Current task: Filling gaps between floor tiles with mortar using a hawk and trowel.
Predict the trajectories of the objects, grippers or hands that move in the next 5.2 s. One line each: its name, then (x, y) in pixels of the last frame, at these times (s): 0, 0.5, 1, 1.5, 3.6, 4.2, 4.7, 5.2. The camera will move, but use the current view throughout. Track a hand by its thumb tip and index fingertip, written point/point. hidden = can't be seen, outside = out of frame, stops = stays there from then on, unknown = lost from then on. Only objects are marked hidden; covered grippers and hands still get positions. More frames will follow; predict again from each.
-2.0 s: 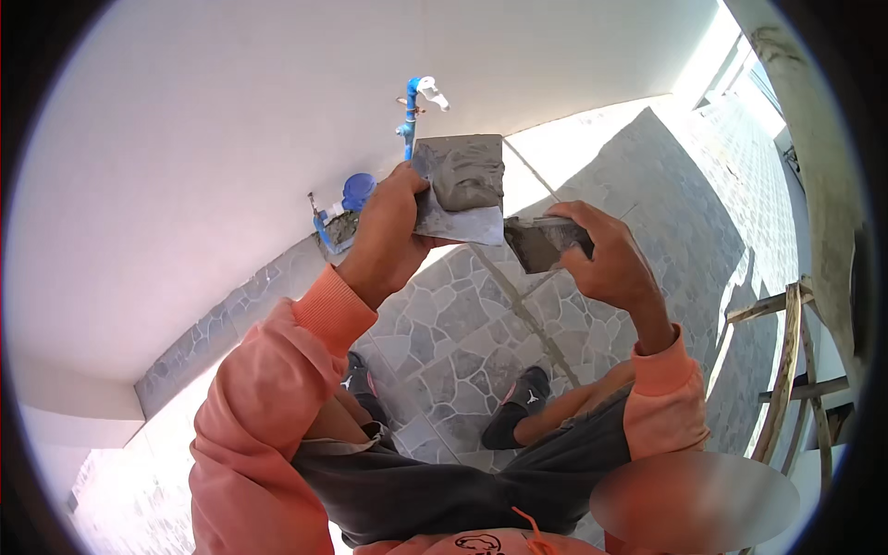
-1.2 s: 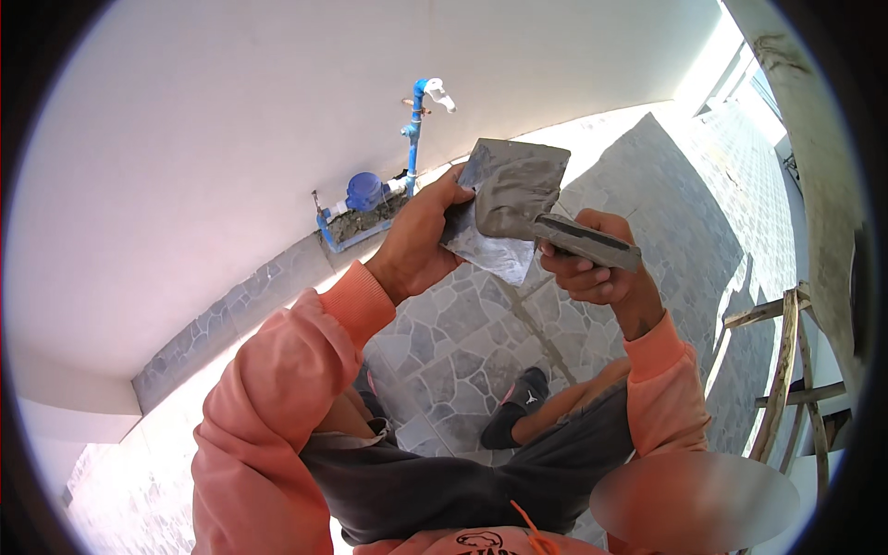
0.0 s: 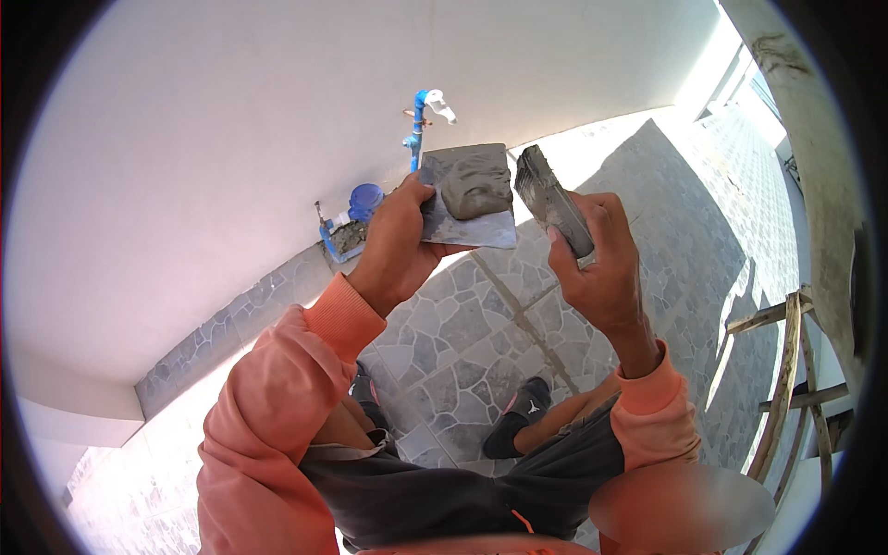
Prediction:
square metal hawk plate with mortar: (468, 196) (475, 202) (442, 190) (450, 200) (454, 203) (451, 217) (461, 233) (475, 240)
small dark trowel scraper: (554, 203) (534, 220) (555, 219) (568, 186) (553, 197) (559, 199) (567, 192) (558, 179)
left hand: (431, 186)/(459, 171) (439, 193)/(467, 178) (395, 173)/(422, 159) (409, 186)/(435, 177) (407, 175)/(433, 172) (411, 193)/(431, 179) (423, 210)/(447, 191) (458, 197)/(472, 203)
right hand: (560, 233)/(565, 195) (539, 260)/(539, 209) (566, 240)/(563, 217) (590, 216)/(576, 186) (565, 232)/(558, 207) (580, 223)/(562, 200) (583, 224)/(572, 197) (579, 210)/(567, 176)

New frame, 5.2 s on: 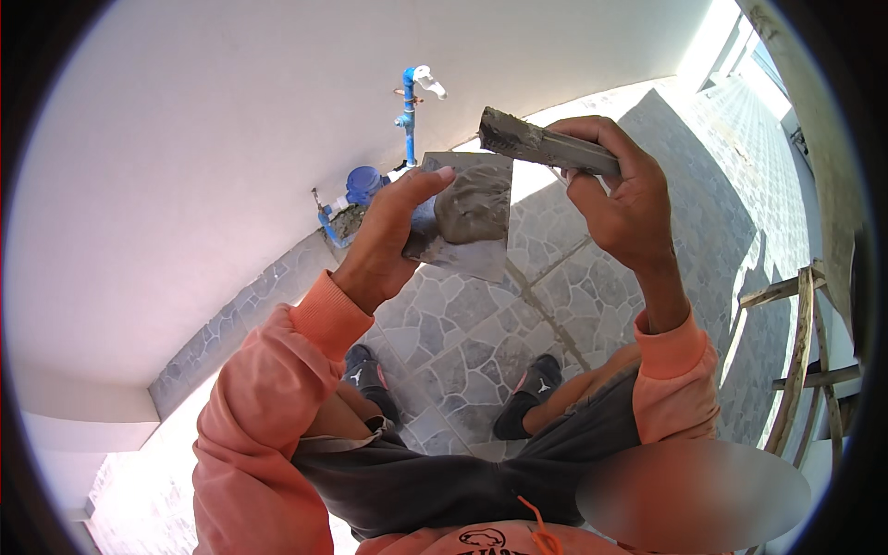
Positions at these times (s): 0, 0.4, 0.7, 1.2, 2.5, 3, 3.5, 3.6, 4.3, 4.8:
square metal hawk plate with mortar: (465, 215) (470, 221) (470, 226) (457, 210) (449, 188) (441, 176) (436, 172) (437, 171) (456, 173) (438, 156)
small dark trowel scraper: (548, 144) (525, 162) (517, 174) (570, 144) (552, 153) (543, 160) (548, 135) (554, 134) (547, 125) (536, 155)
left hand: (443, 170)/(461, 177) (462, 175)/(472, 179) (458, 177)/(477, 178) (417, 171)/(443, 175) (402, 162)/(432, 165) (393, 160)/(424, 159) (387, 157)/(418, 159) (390, 156)/(421, 158) (413, 156)/(442, 158) (387, 139)/(420, 135)
right hand: (574, 176)/(558, 141) (555, 177)/(542, 151) (565, 185)/(543, 157) (605, 174)/(585, 144) (605, 153)/(560, 134) (599, 162)/(549, 148) (598, 138)/(557, 129) (593, 141)/(556, 130) (552, 164)/(562, 141) (561, 163)/(541, 160)

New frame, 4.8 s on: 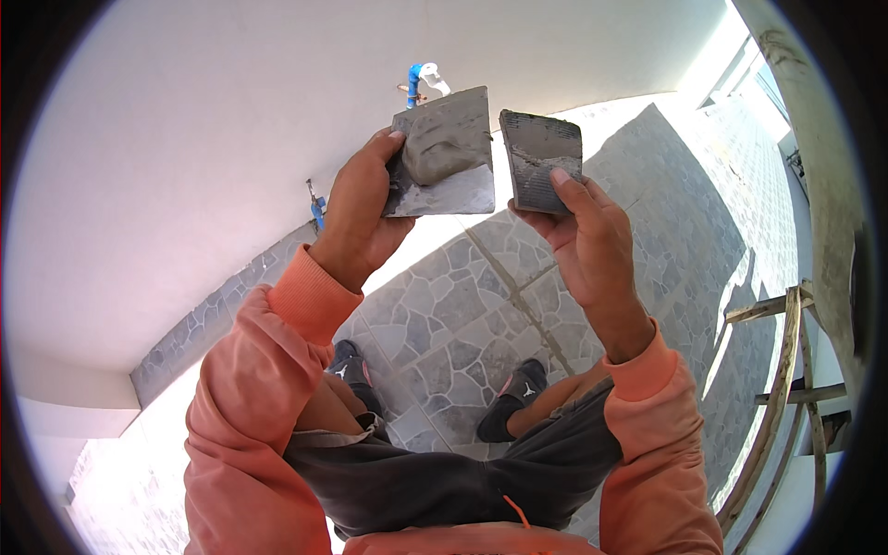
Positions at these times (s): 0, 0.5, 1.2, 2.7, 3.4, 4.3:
square metal hawk plate with mortar: (444, 154) (423, 158) (433, 184) (455, 170) (407, 145) (430, 168)
small dark trowel scraper: (542, 161) (526, 193) (528, 237) (561, 161) (536, 180) (538, 173)
left hand: (395, 134)/(427, 132) (386, 131)/(417, 128) (402, 141)/(431, 139) (413, 147)/(442, 147) (364, 135)/(392, 131) (385, 149)/(411, 142)
right hand: (567, 170)/(546, 166) (569, 190)/(540, 194) (562, 223)/(523, 210) (586, 184)/(560, 160) (553, 211)/(554, 181) (556, 201)/(560, 173)

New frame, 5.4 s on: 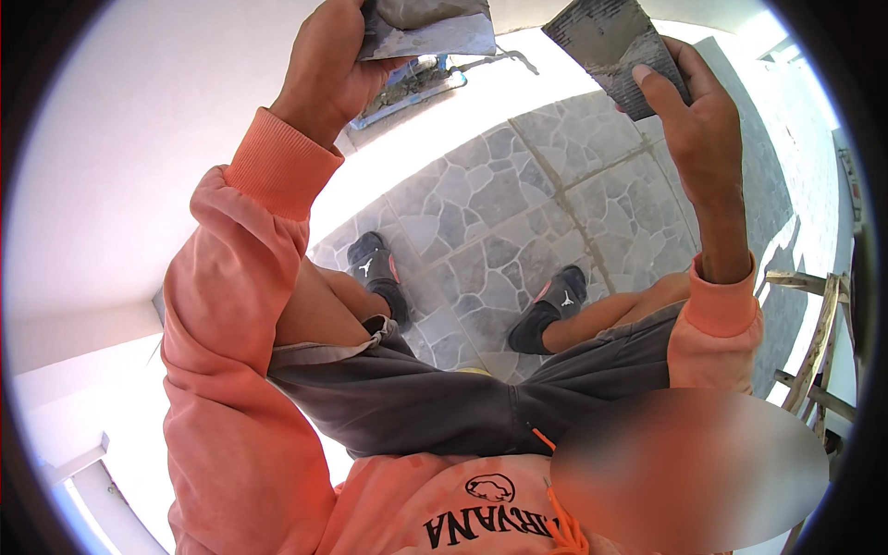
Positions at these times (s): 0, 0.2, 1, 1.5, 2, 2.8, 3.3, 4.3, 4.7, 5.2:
square metal hawk plate with mortar: (427, 14) (428, 17) (416, 31) (421, 31) (421, 27) (426, 24) stops
small dark trowel scraper: (615, 49) (615, 49) (626, 69) (622, 69) (622, 66) (619, 62) (617, 61) stops
left hand: outside outside outside outside outside outside outside outside stops

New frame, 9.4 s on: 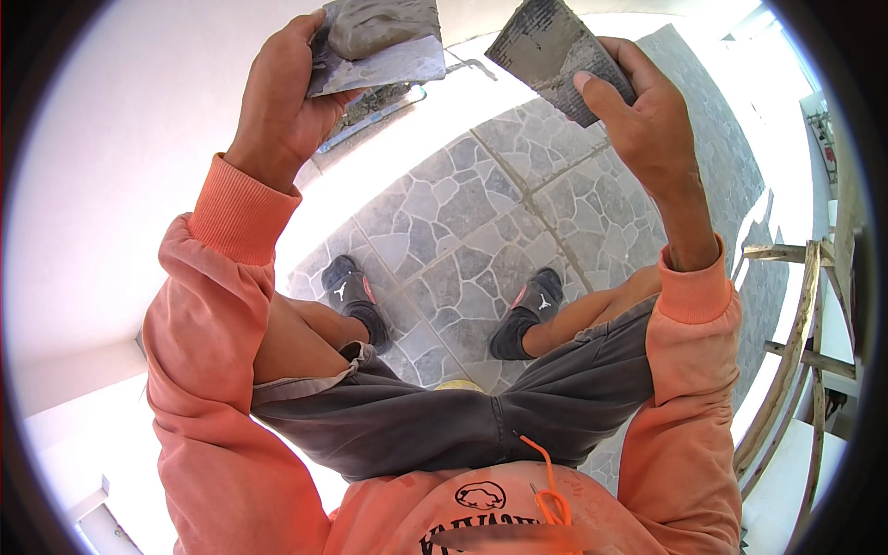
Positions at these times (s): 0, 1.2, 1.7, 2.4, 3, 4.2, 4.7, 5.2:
square metal hawk plate with mortar: (380, 39) (383, 73) (427, 101) (343, 98) (232, 168) (331, 159) (403, 193) (407, 199)
small dark trowel scraper: (558, 58) hidden hidden hidden hidden (561, 350) (492, 202) (453, 193)
small yellow bucket: (458, 386) (458, 386) (458, 386) (448, 407) (415, 441) (402, 429) stops
left hand: (312, 17)/(344, 19) (322, 36)/(355, 44) (375, 44)/(406, 53) (337, 69)/(337, 59) (227, 163)/(248, 142) (292, 132)/(330, 116) (378, 172)/(397, 159) (382, 185)/(397, 172)
right hand: (582, 77)/(579, 53) (659, 343)/(666, 328) (507, 408)/(511, 402) (470, 434)/(476, 435) (456, 433)/(464, 434) (589, 349)/(556, 338) (502, 240)/(489, 190) (467, 224)/(447, 185)

